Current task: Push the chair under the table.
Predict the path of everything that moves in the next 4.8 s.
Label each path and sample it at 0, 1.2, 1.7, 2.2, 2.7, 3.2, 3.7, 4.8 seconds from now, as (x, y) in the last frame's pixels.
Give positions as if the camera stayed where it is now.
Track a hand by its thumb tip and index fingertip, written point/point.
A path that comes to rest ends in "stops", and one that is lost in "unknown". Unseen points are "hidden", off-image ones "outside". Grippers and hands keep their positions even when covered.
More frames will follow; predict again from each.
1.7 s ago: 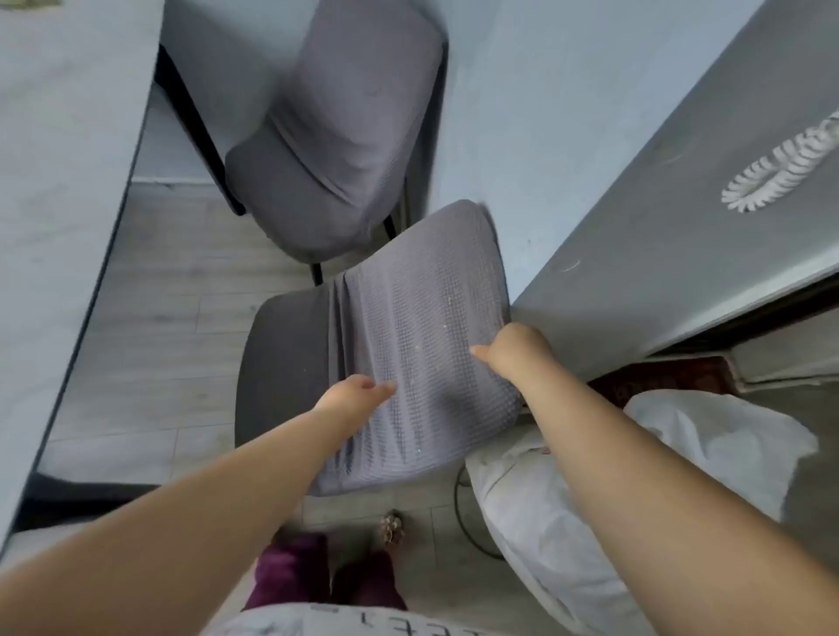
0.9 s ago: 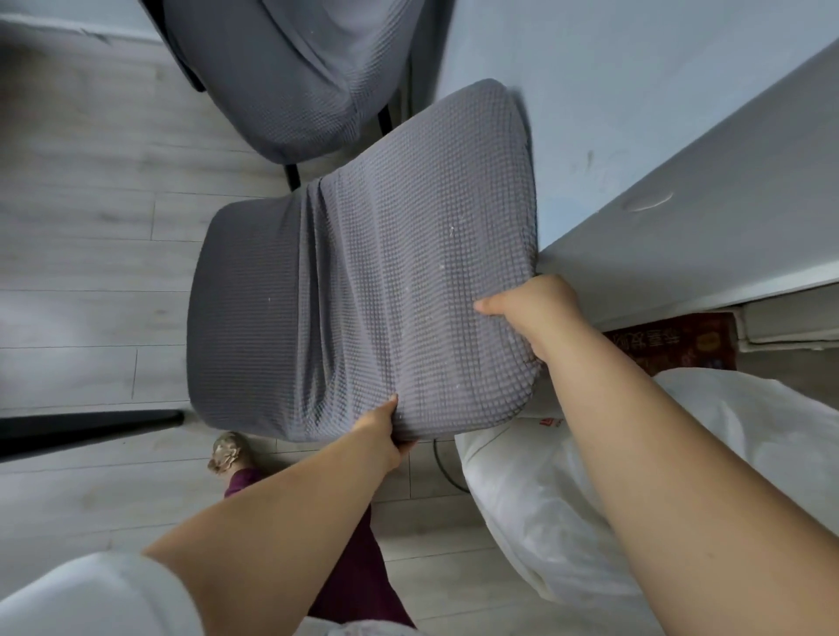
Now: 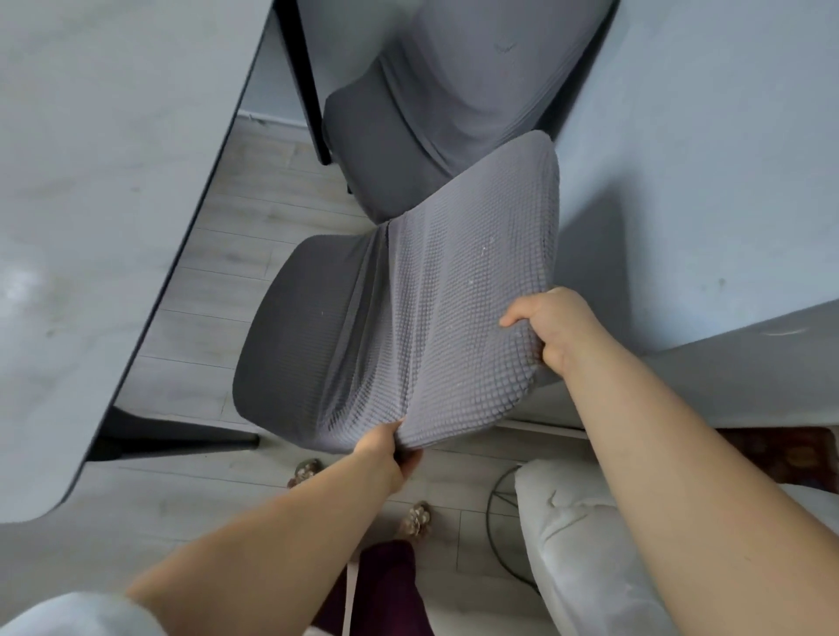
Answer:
gray covered chair: (406, 312) (314, 275) (313, 276) (296, 262) (285, 255) (279, 312) stops
gray covered chair: (446, 105) (446, 105) (446, 105) (446, 105) (446, 105) (446, 105) (446, 105) (461, 91)
left hand: (410, 425)/(417, 428) (210, 388)/(211, 386) (185, 391)/(191, 389) (180, 348)/(189, 359) (264, 315)/(227, 288) (322, 105)/(290, 91) (418, 33)/(394, 30) (524, 72)/(535, 105)
right hand: (502, 332)/(498, 309) (256, 288)/(252, 273) (232, 295)/(241, 295) (233, 264)/(259, 281) (334, 220)/(352, 223) (405, 49)/(417, 63) outside outside

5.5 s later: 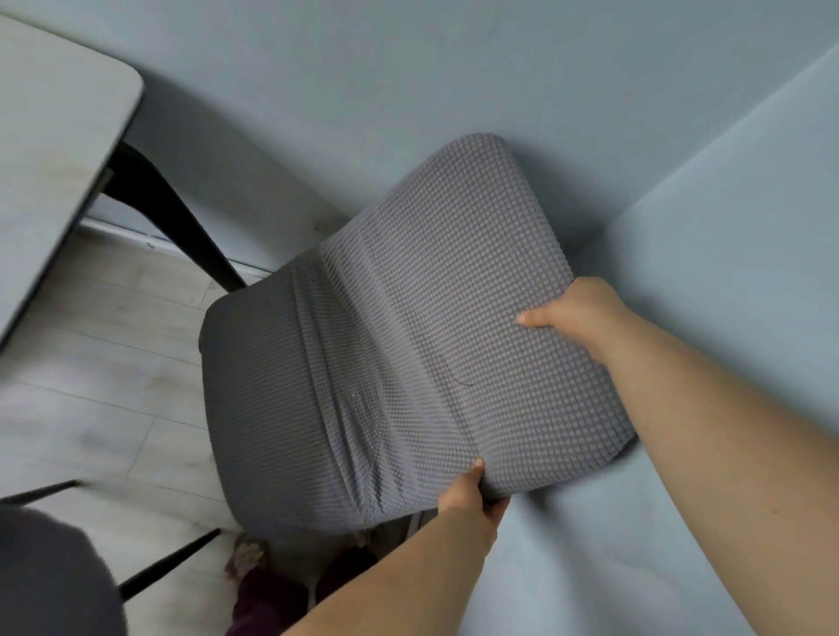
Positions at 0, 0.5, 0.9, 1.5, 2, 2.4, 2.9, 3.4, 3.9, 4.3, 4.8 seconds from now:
gray covered chair: (400, 348) (329, 362) (259, 354) (191, 385) (129, 407) (111, 407) (43, 437) (56, 401) (6, 382) outside outside
left hand: (492, 463)/(491, 468) (380, 480)/(388, 481) (285, 492)/(294, 492) (140, 553)/(146, 552) (36, 590)/(39, 588) (14, 598)/(17, 602) outside/(17, 513) (157, 498)/(111, 435) (68, 503)/(71, 448) outside (4, 483)/outside
right hand: (510, 320)/(538, 299) (434, 344)/(434, 314) (336, 336)/(339, 303) (212, 408)/(228, 369) (107, 451)/(120, 415) (131, 425)/(199, 395) (45, 415)/(96, 370) (213, 308)/(188, 331) (232, 284)/(202, 305) (110, 271)/(112, 296) (88, 286)/(62, 303)

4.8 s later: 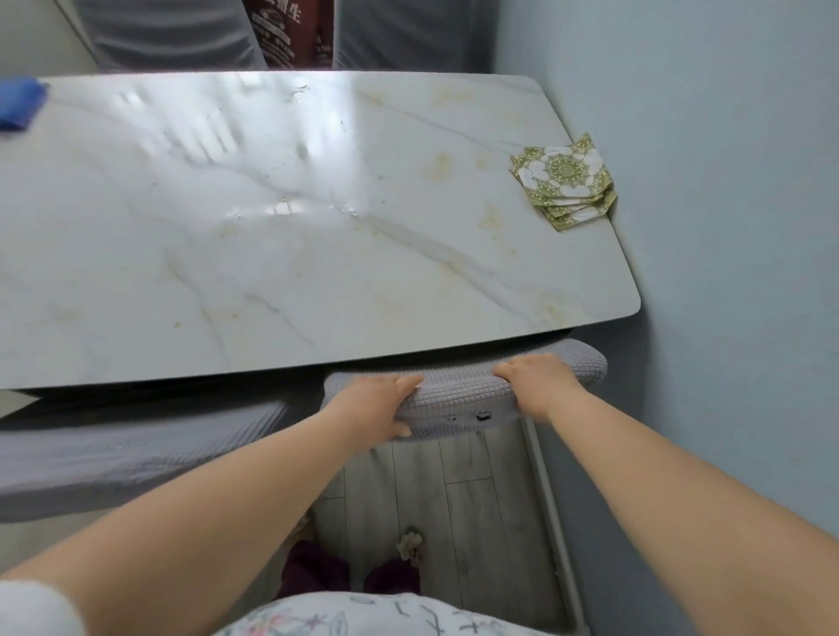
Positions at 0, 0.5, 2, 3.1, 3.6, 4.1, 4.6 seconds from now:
gray covered chair: (144, 449) outside outside outside stops
left hand: (411, 427)/(421, 372) (163, 507)/(182, 433) (49, 434)/(61, 398) outside outside outside outside
right hand: (517, 389)/(497, 377) (223, 490)/(233, 435) (90, 449)/(112, 393) outside outside outside outside

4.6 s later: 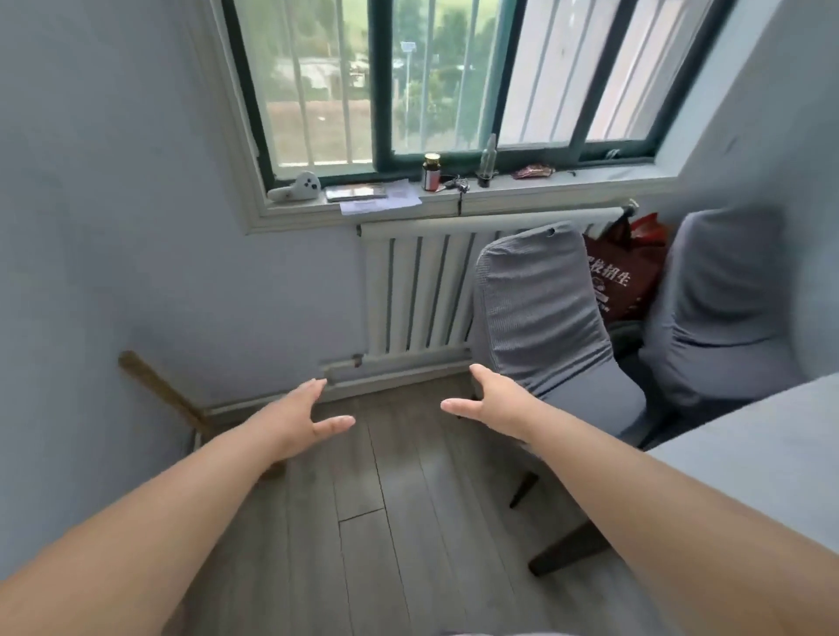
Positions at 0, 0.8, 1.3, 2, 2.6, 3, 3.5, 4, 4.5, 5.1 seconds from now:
gray covered chair with a hole: (551, 334) (551, 334) (551, 334) (553, 322) (599, 347) (636, 379) (670, 403) (684, 426) (694, 430) (695, 424)
left hand: (357, 416)/(327, 375) (492, 222)/(482, 220) (537, 231)/(529, 232) (541, 246)/(554, 241) (586, 262)/(603, 263) (623, 290)/(643, 292) (672, 310)/(695, 314) (688, 339)/(712, 342) (700, 349)/(722, 351) (727, 329)/(712, 336)
right hand: (442, 403)/(472, 361) (509, 252)/(539, 252) (481, 245)/(514, 257) (488, 259)/(511, 265) (537, 284)/(558, 287) (572, 311)/(598, 314) (615, 329)/(652, 334) (634, 364)/(667, 367) (645, 370)/(679, 374) (647, 348)/(699, 364)

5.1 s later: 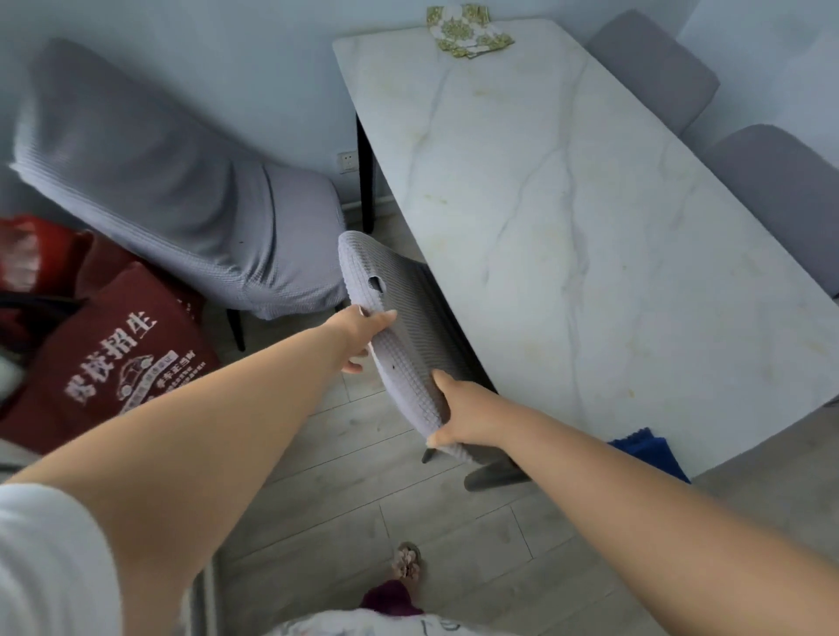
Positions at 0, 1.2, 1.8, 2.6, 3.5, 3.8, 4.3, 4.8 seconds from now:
gray covered chair with a hole: (409, 334) (389, 235) stops
gray covered chair: (190, 203) (190, 203) (194, 195) (231, 193) (288, 180) (301, 178) (330, 186) (343, 191)
left hand: (396, 311)/(377, 317) (11, 57)/outside (73, 114)/(65, 119) (106, 119)/(107, 113) (199, 87)/(203, 82) (233, 84)/(234, 82) (280, 108)/(278, 106) (311, 116)/(308, 111)
right hand: (425, 444)/(433, 362) (82, 145)/(119, 121) (38, 203)/(85, 165) (135, 173)/(139, 159) (218, 135)/(225, 131) (249, 136)/(257, 133) (310, 156)/(311, 152) (341, 167)/(340, 162)

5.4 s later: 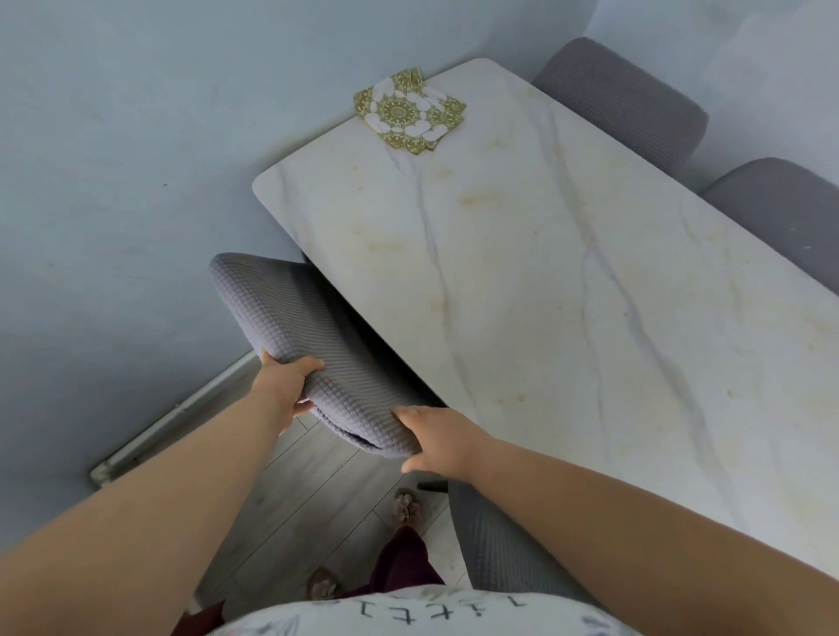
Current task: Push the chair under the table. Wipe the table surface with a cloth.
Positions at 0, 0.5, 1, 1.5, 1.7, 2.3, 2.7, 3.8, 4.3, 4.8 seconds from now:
gray covered chair with a hole: (505, 551) (505, 551) (571, 596) (572, 598) (565, 584) (565, 588) (612, 635) stops
gray covered chair: (321, 351) (338, 359) (340, 367) stops
left hand: (325, 363)/(295, 351) (323, 402)/(314, 410) (482, 562)/(473, 522) (512, 581)/(523, 555) (503, 545)/(518, 537) (538, 555)/(506, 540) outside outside outside outside
right hand: (404, 464)/(399, 411) (459, 512)/(481, 473) outside outside outside outside outside outside outside outside

